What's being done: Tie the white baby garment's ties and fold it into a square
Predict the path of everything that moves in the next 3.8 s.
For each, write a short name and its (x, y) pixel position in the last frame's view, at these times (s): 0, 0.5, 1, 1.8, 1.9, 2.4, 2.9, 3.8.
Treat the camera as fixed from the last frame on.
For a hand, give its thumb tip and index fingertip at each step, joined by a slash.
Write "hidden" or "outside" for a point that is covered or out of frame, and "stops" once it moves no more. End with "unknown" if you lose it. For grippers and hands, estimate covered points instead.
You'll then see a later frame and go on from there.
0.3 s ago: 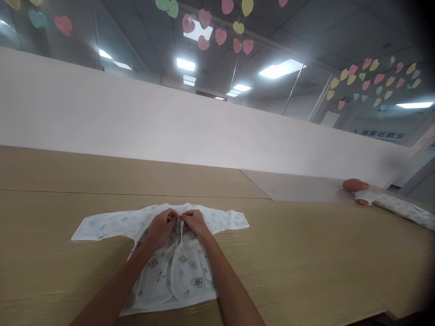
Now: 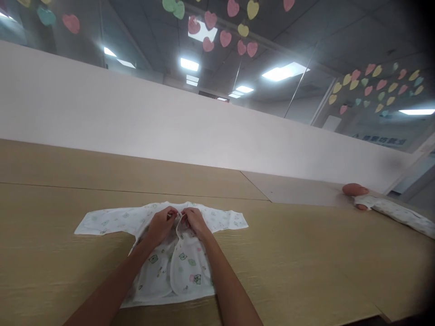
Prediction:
left hand: (175, 213)/(178, 214) (176, 213)/(178, 212) (169, 217)/(173, 217) (176, 227)/(180, 229) (176, 226)/(180, 228) (177, 221)/(179, 222) (171, 226)/(176, 222) (174, 249)/(177, 250)
right hand: (185, 210)/(181, 218) (179, 217)/(178, 217) (183, 215)/(180, 214) (184, 227)/(180, 227) (183, 227)/(179, 224) (181, 227)/(179, 220) (182, 228)/(182, 222) (181, 249)/(183, 252)

